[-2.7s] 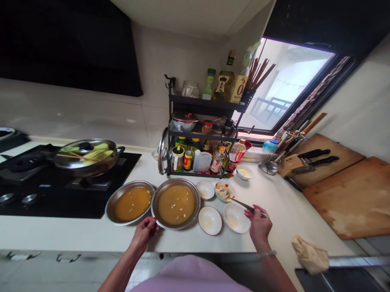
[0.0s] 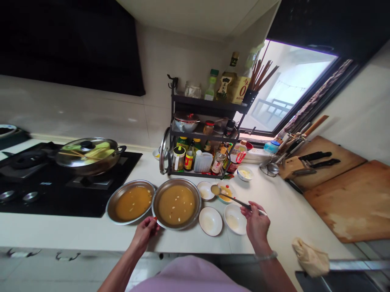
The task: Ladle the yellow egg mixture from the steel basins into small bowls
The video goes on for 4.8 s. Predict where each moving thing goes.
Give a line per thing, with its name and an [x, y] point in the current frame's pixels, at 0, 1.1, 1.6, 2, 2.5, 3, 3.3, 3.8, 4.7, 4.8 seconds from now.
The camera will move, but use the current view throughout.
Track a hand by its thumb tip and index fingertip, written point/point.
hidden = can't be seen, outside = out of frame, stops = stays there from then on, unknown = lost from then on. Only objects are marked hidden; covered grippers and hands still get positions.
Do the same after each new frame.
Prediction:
steel ladle: [235, 200] [239, 203] [242, 204] [238, 199] [210, 201] [235, 197] [236, 203] [242, 203] [209, 201] [209, 202]
right hand: [251, 203]/[251, 203] [245, 208]/[244, 204] [256, 207]/[256, 208] [253, 203]/[254, 202] [225, 207]/[222, 203] [246, 204]/[243, 201] [246, 206]/[245, 205] [256, 206]/[257, 206] [222, 215]/[218, 210] [219, 220]/[215, 215]

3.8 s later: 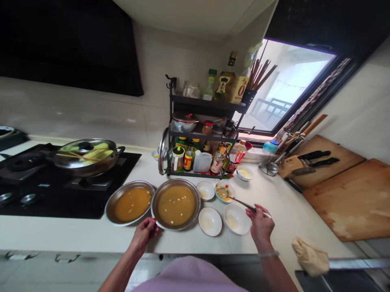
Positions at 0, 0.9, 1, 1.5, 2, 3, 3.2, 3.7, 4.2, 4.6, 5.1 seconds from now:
steel ladle: [241, 203] [208, 201] [208, 202] [240, 202] [240, 203] [209, 202] [213, 198] [238, 203] [242, 203] [244, 202] [224, 200]
right hand: [256, 206]/[256, 206] [221, 215]/[217, 211] [219, 221]/[214, 216] [249, 205]/[248, 203] [255, 206]/[255, 206] [221, 215]/[217, 211] [227, 215]/[222, 210] [247, 207]/[246, 205] [257, 205]/[257, 206] [260, 205]/[260, 205] [241, 203]/[240, 202]

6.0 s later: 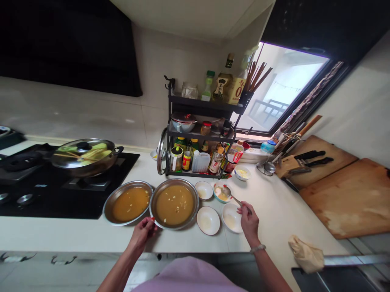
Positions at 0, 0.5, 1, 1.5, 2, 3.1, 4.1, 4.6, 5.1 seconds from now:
steel ladle: [236, 200] [238, 201] [239, 200] [208, 200] [232, 195] [239, 200] [233, 196] [235, 201] [239, 200]
right hand: [244, 205]/[243, 202] [252, 204]/[253, 204] [253, 202]/[254, 202] [221, 206]/[218, 202] [243, 203]/[241, 200] [254, 203]/[254, 203] [243, 204]/[240, 200] [246, 202]/[246, 202] [254, 203]/[254, 203]

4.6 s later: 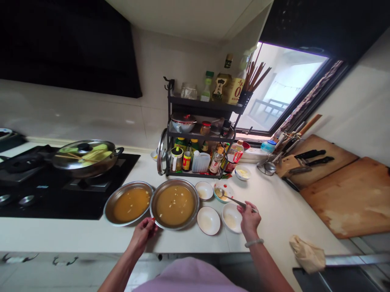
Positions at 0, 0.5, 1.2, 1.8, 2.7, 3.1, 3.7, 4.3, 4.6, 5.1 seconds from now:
steel ladle: [235, 201] [240, 200] [206, 202] [237, 199] [238, 199] [217, 198] [230, 195] [236, 203] [239, 202] [225, 198]
right hand: [246, 202]/[246, 202] [254, 203]/[254, 203] [217, 212]/[213, 208] [242, 206]/[239, 203] [252, 201]/[252, 201] [231, 197]/[229, 196] [238, 205]/[234, 199] [248, 203]/[248, 204] [252, 204]/[252, 204] [240, 199]/[238, 199]

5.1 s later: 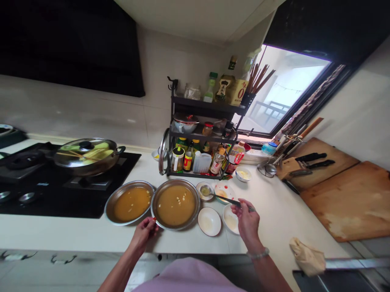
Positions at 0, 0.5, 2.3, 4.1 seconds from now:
steel ladle: [226, 199] [206, 203] [245, 200] [227, 191]
left hand: [157, 218]/[154, 223] [157, 218]/[155, 223] [223, 192]/[222, 193] unknown
right hand: [241, 200]/[240, 200] [219, 217]/[212, 212] [253, 210]/[247, 206] [240, 206]/[234, 200]

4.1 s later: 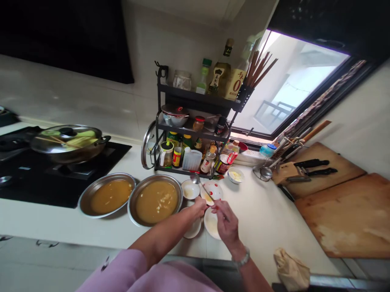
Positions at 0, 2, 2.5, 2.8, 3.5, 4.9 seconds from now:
steel ladle: [207, 193] [227, 201] [189, 199] [175, 200] [124, 199] [144, 198]
right hand: [219, 211]/[213, 203] [245, 205]/[243, 204] [200, 208]/[197, 202] [184, 213]/[180, 207] [134, 198]/[134, 197] [152, 212]/[149, 206]

